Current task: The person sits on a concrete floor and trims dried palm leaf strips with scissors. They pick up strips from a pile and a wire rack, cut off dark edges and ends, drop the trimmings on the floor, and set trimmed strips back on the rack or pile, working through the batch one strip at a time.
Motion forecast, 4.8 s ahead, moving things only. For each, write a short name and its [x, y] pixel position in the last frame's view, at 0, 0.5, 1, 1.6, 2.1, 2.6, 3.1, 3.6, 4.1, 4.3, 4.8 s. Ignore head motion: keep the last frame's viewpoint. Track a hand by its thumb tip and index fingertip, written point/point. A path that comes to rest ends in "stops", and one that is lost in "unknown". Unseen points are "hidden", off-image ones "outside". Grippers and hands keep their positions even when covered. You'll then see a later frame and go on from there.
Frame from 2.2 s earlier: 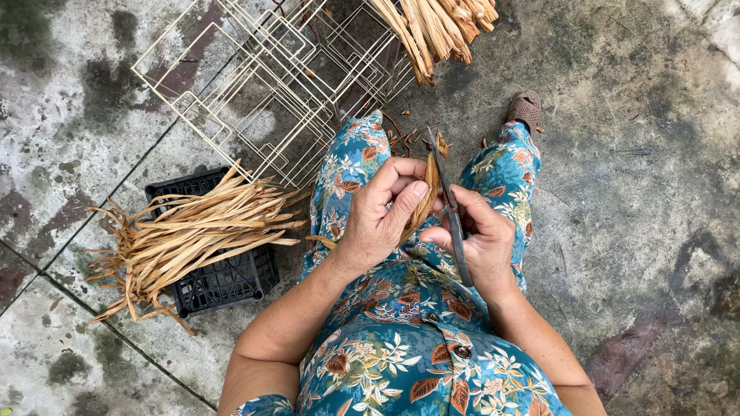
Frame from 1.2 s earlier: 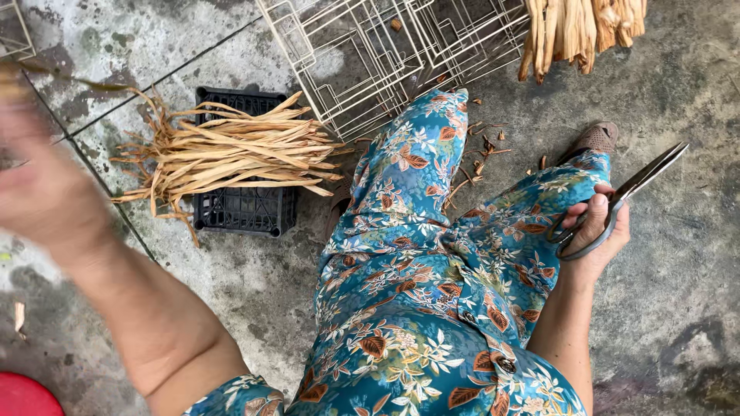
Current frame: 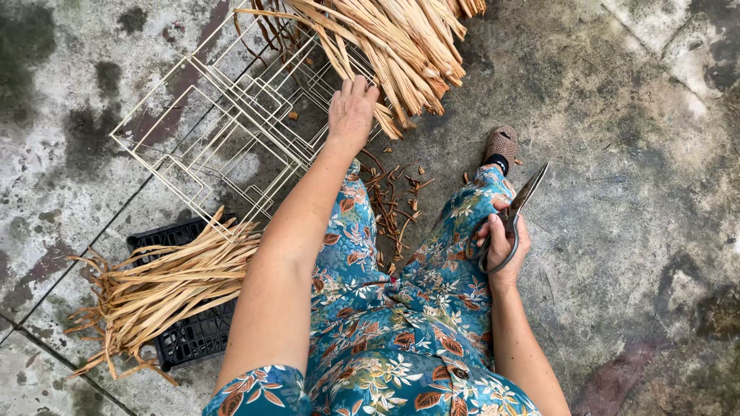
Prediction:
dark metal scissors: [512, 213] [501, 214] [475, 262] [480, 250] [422, 251] [400, 226] [403, 208] [393, 229] [437, 226] [450, 223] [483, 210]
dried tan leaf strip: [345, 67] [326, 142] [347, 217] [340, 224] [352, 252] [355, 246] [360, 238] [357, 245] [326, 274] [320, 276] hidden
left hand: [368, 103]/[372, 96] [386, 157]/[391, 150] [404, 236]/[408, 221] [385, 248]/[386, 231] [347, 175]/[322, 178] [342, 162]/[328, 164] [337, 158]/[332, 152] [340, 157]/[346, 151] [362, 213]/[373, 207] [352, 210]/[363, 201] outside
right hand: [493, 216]/[495, 205] [479, 219]/[487, 204] [452, 298]/[462, 240] [461, 273]/[463, 242] [405, 263]/[408, 238] [382, 239]/[396, 216] [385, 224]/[405, 198] [382, 249]/[393, 217] [427, 253]/[426, 218] [438, 246]/[437, 222] [473, 217]/[470, 209]

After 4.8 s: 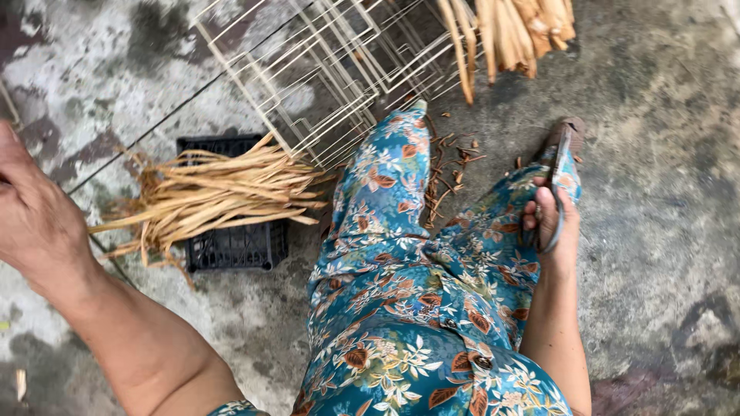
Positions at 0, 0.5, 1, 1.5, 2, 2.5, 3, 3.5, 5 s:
dark metal scissors: [553, 185] [554, 184] [547, 186] [545, 182] [544, 184] [542, 187] [542, 224] [534, 228] [687, 356]
dried tan leaf strip: [456, 40] [456, 40] [456, 40] [433, 13] [298, 1] [513, 124] [491, 153] [487, 169] [470, 280]
left hand: [9, 140]/[14, 113] [237, 162]/[220, 128] [456, 80]/[472, 69] [438, 96]/[447, 94] [210, 41]/[181, 13] [486, 180]/[514, 122] [516, 189]/[518, 160] [516, 190]/[521, 178] [434, 115]/[432, 109]
right hand: [540, 189]/[536, 181] [545, 190]/[542, 181] [535, 187]/[532, 179] [536, 185]/[530, 177] [532, 187]/[529, 178] [526, 192]/[527, 179] [506, 263]/[540, 198] [492, 257]/[538, 198] [656, 398]/[653, 370]

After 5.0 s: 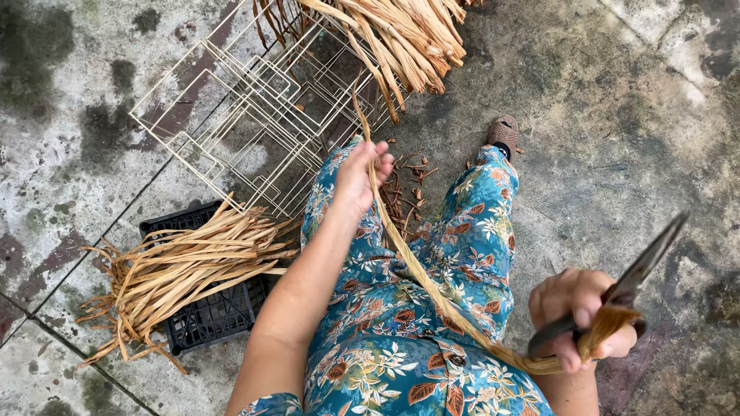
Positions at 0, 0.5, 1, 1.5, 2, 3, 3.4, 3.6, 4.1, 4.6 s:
dark metal scissors: [615, 298] [469, 209] [446, 206] [486, 180] [500, 174] [502, 171] [494, 174] [495, 170] [491, 169] [471, 183]
dried tan leaf strip: [425, 283] [366, 242] [366, 246] [359, 243] [357, 258] hidden hidden hidden hidden hidden
dried tan leaf strip: [377, 75] [377, 75] [377, 75] [377, 75] [377, 75] [377, 75] [377, 75] [372, 70] [325, 86] [367, 160]
left hand: [368, 144]/[367, 139] [371, 162]/[385, 149] [372, 196]/[386, 185] [368, 196]/[359, 165] [409, 274]/[407, 270] [167, 229]/[148, 212] [353, 90]/[352, 69] [377, 70]/[373, 42] [334, 107]/[330, 90] [380, 185]/[379, 175]
right hand: [605, 346]/[591, 319] [455, 238]/[454, 199] [434, 229]/[430, 204] [482, 186]/[471, 182] [514, 172]/[489, 174] [509, 174]/[490, 173] [497, 176]/[480, 174] [499, 176]/[481, 173] [492, 174]/[478, 171] [463, 204]/[458, 180]

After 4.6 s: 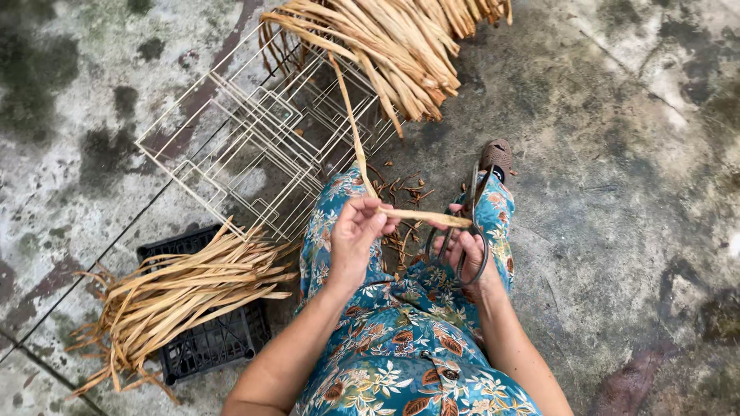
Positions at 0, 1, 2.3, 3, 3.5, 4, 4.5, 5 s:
dark metal scissors: [468, 210] [513, 229] [473, 243] [462, 302] [466, 238] [474, 231] [469, 242] [490, 170]
dried tan leaf strip: [369, 191] [401, 198] [404, 209] [386, 255] [362, 291] [356, 303] [374, 266] [270, 206]
left hand: [382, 214]/[380, 204] [439, 225]/[445, 213] [447, 245]/[444, 231] [372, 172]/[379, 162] [392, 213]/[406, 203] [382, 217]/[394, 211] [437, 303]/[444, 292] [283, 220]/[293, 214]
right hand: [461, 232]/[456, 207] [474, 259]/[497, 207] [440, 275]/[460, 230] [454, 335]/[442, 302] [453, 267]/[452, 227] [464, 250]/[458, 231] [484, 260]/[460, 253] [490, 177]/[475, 182]

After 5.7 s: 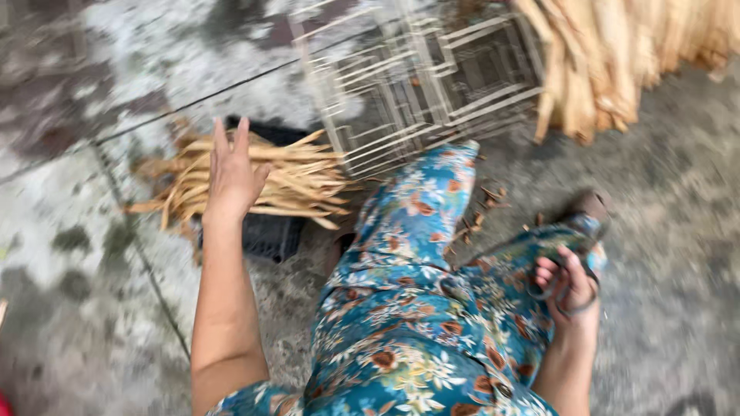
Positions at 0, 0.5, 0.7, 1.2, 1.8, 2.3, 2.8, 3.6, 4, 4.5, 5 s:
dark metal scissors: [564, 263] [571, 254] [572, 254] [573, 252] [678, 270] [727, 302] [599, 296] [571, 296] [628, 297] [619, 298] [555, 299]
dried tan leaf strip: hidden hidden hidden [559, 52] [497, 180] [462, 263] [448, 266] [445, 271] [426, 253] [427, 266] [442, 272]
left hand: [269, 164]/[242, 116] [538, 79]/[543, 67] [570, 65]/[577, 57] [567, 64]/[572, 55] [552, 200]/[549, 188] [564, 297]/[587, 256] [571, 253]/[578, 246] [578, 271]/[574, 265] [535, 250]/[549, 224] [416, 170]/[411, 163] [489, 218]/[497, 205]
right hand: [573, 256]/[559, 246] [568, 260]/[554, 248] [569, 260]/[555, 248] [571, 258]/[557, 245] [629, 275]/[655, 249] [620, 291]/[690, 269] [536, 308]/[613, 271] [532, 301]/[566, 277] [564, 295]/[593, 277] [565, 303]/[585, 284] [527, 317]/[553, 280]

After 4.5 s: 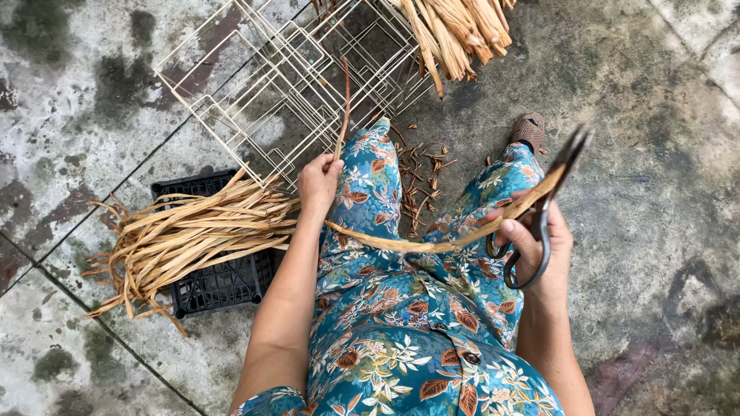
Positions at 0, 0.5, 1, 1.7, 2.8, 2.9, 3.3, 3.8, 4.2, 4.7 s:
dark metal scissors: [545, 199] [497, 224] [492, 223] [509, 223] [520, 188] [516, 187] [510, 189] [514, 186] [505, 187] [508, 187]
dried tan leaf strip: [382, 243] [387, 242] [397, 244] [381, 233] hidden hidden hidden hidden hidden hidden
dried tan leaf strip: hidden hidden hidden hidden hidden hidden [414, 26] [414, 26] [377, 24] [374, 17]
left hand: [341, 160]/[336, 155] [405, 176]/[406, 161] [412, 190]/[415, 177] [436, 268]/[438, 254] [204, 201]/[186, 177] [237, 167]/[229, 149] [425, 87]/[425, 67] [422, 92]/[431, 56] [381, 56]/[386, 39] [385, 56]/[392, 35]
right hand: [503, 224]/[514, 200] [478, 250]/[491, 208] [473, 245]/[477, 225] [492, 232]/[498, 219] [509, 191]/[505, 185] [507, 190]/[504, 185] [498, 193]/[495, 188] [503, 187]/[497, 185] [493, 191]/[490, 187] [496, 191]/[493, 186]

